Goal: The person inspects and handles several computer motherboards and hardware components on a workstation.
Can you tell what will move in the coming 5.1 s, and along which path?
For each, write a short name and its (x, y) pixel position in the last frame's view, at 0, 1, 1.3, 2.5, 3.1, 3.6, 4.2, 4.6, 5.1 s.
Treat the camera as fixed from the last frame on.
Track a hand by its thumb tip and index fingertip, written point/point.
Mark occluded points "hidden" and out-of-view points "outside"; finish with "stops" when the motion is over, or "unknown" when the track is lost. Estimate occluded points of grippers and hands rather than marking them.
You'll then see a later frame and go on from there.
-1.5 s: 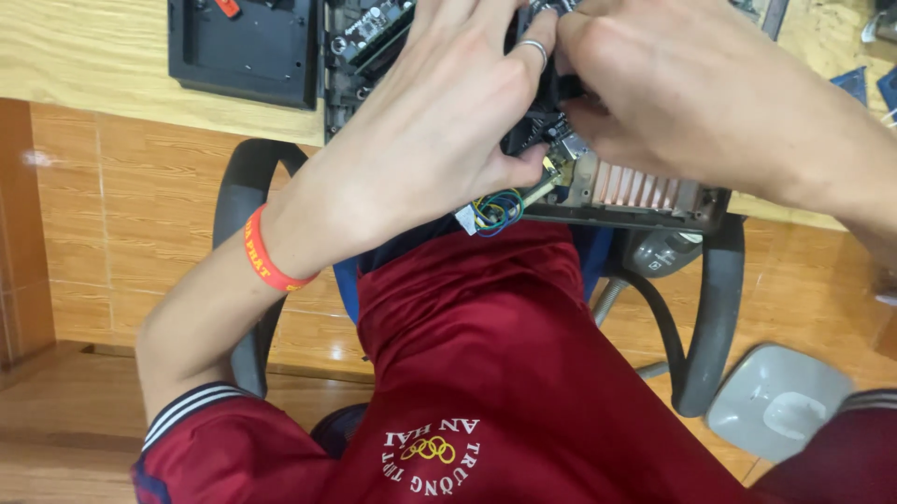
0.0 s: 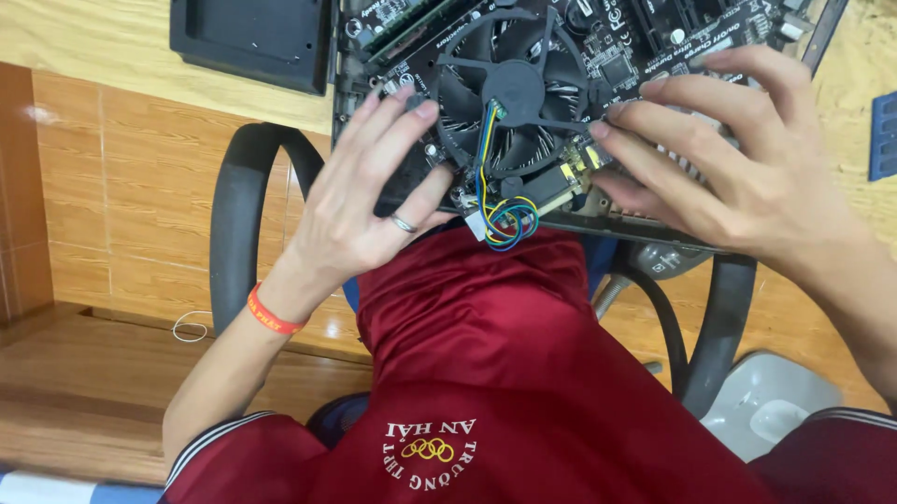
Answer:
black motherboard with CPU cooler fan: (563, 81) (571, 26) (576, 23) (563, 33) (548, 46) (550, 54) (549, 61) (550, 61) (556, 75)
left hand: (454, 209)/(452, 169) (460, 217)/(426, 165) (463, 215)/(430, 163) (453, 225)/(422, 178) (455, 119)/(470, 55) (469, 131)/(509, 33) (445, 103)/(498, 32) (438, 97)/(502, 20) (462, 101)/(518, 33)
right hand: (620, 164)/(602, 126) (664, 119)/(618, 35) (673, 125)/(618, 41) (672, 150)/(612, 50) (634, 157)/(600, 75) (652, 169)/(609, 84) (714, 134)/(600, 15) (642, 81)/(589, 32) (594, 95)/(585, 48)

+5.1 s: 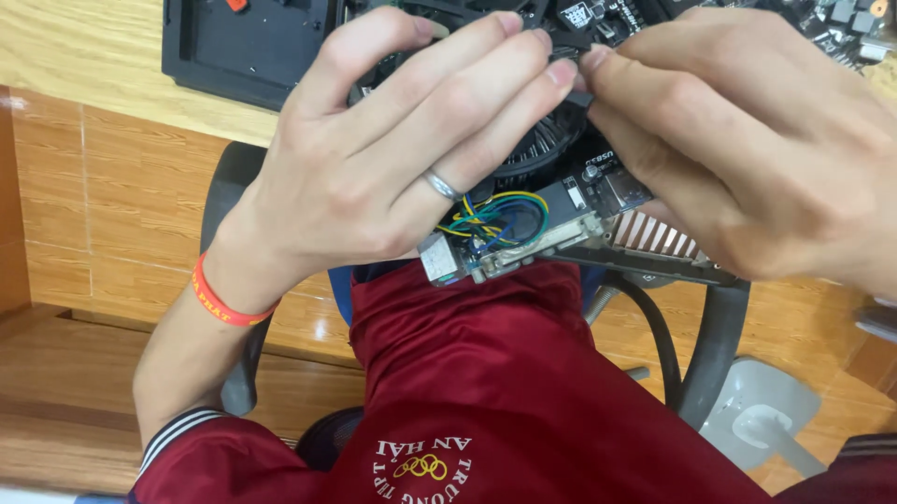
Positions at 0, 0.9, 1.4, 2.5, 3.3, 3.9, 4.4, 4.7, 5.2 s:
black motherboard with CPU cooler fan: (572, 101) (594, 110) (608, 121) (462, 8) (523, 10) (559, 217) (543, 216) (546, 217) (537, 226)
left hand: (477, 123)/(537, 59) (509, 135)/(582, 78) (513, 152)/(580, 82) (420, 55)/(396, 27) (428, 72)/(388, 31) (426, 224)/(475, 160) (421, 231)/(466, 175) (413, 246)/(468, 173) (402, 256)/(464, 185)
right hand: (607, 120)/(601, 75) (678, 159)/(636, 75) (679, 109)/(668, 94) unknown

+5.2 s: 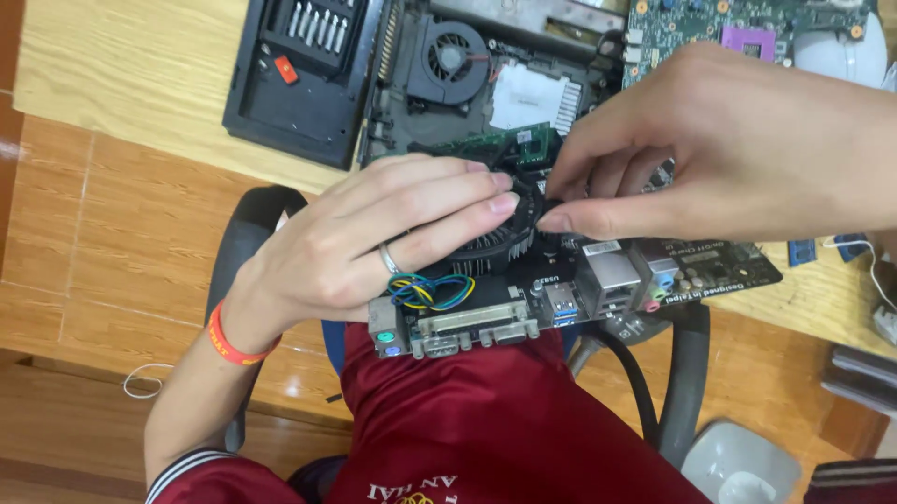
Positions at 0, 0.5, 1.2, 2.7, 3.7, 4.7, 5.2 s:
black motherboard with CPU cooler fan: (549, 238) (550, 252) (554, 245) (558, 224) (551, 223) (567, 210) (570, 213)
left hand: (438, 258)/(496, 198) (468, 265)/(516, 227) (479, 259)/(531, 241) (473, 233)/(523, 180) (484, 250)/(540, 204) (501, 244)/(557, 225) (498, 244)/(558, 223)
right hand: (555, 232)/(562, 196) (565, 262)/(577, 224) (585, 271)/(605, 244) (605, 263)/(565, 184) (591, 243)/(583, 197) (615, 256)/(611, 231) (610, 255)/(610, 238)

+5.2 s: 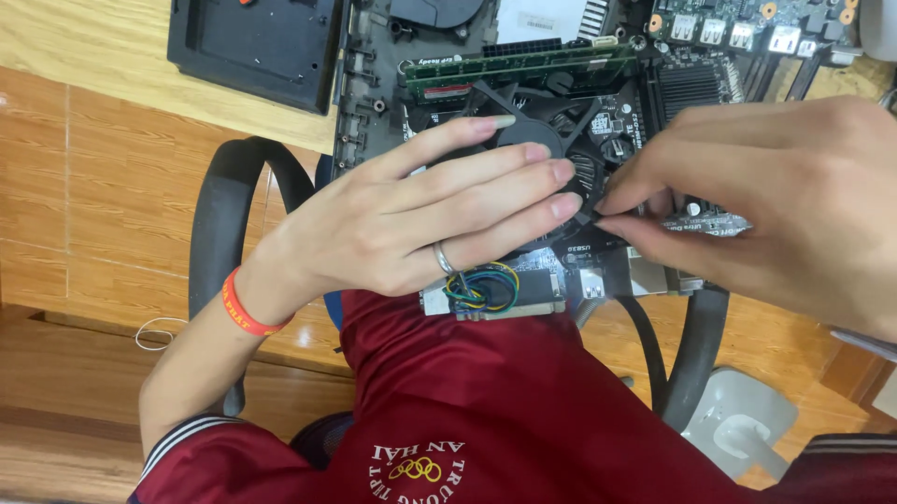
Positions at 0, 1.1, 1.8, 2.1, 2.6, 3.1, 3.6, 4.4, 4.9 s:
black motherboard with CPU cooler fan: (577, 179) (584, 167) (584, 166) (585, 170) (583, 168) (575, 179) (570, 166) (564, 170) (554, 165)
left hand: (494, 216)/(564, 194) (477, 216)/(475, 208) (492, 214)/(550, 202) (488, 213)/(547, 203) (484, 216)/(547, 196) (477, 192)/(542, 151) (474, 180)/(535, 110) (463, 183)/(517, 122) (447, 173)/(429, 106)
right hand: (622, 228)/(622, 208) (635, 217)/(641, 185) (615, 236)/(623, 203) (614, 237)/(624, 206) (612, 242)/(621, 210) (648, 291)/(621, 167) (650, 228)/(612, 150) (627, 258)/(574, 144) (578, 259)/(556, 152)

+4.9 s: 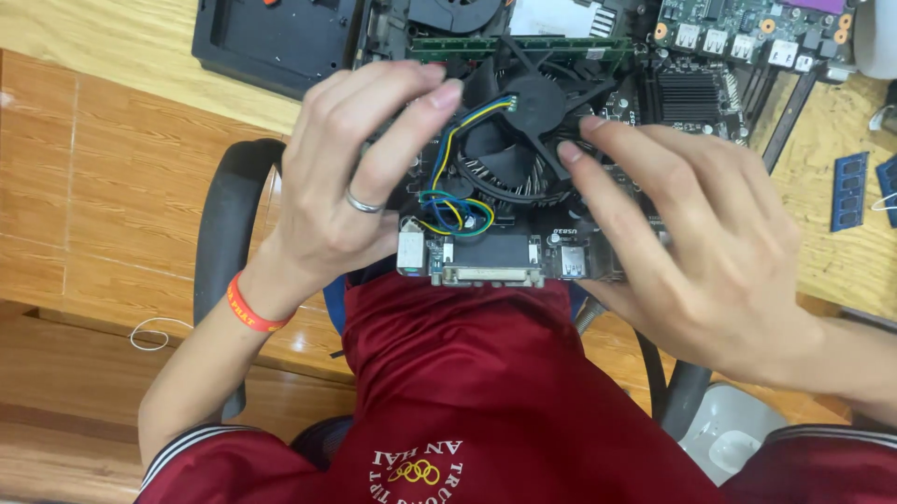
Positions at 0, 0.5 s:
black motherboard with CPU cooler fan: (572, 161) (550, 155)
left hand: (466, 168)/(459, 98) (418, 173)/(401, 172)
right hand: (590, 256)/(575, 149) (554, 221)/(506, 166)

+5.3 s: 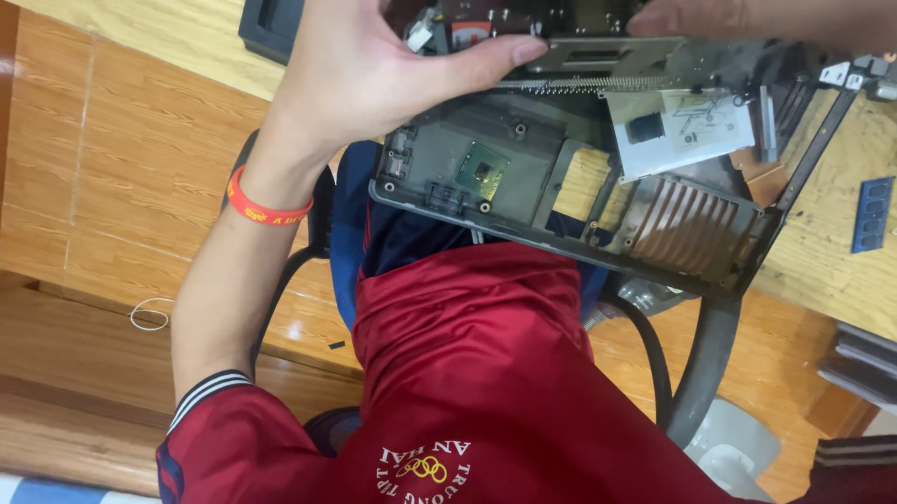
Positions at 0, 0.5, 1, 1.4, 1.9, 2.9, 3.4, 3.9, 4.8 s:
black motherboard with CPU cooler fan: (603, 39) (602, 33) (615, 30) (642, 58) (645, 77) (647, 162) (593, 164) (597, 160) (615, 166)
left hand: (516, 55)/(482, 30) (503, 53)/(498, 6) (508, 53)/outside (518, 97)/outside (536, 128)/(539, 14) (508, 134)/(559, 86) (474, 158)/(541, 132) (442, 148)/(540, 108) (463, 120)/(472, 70)

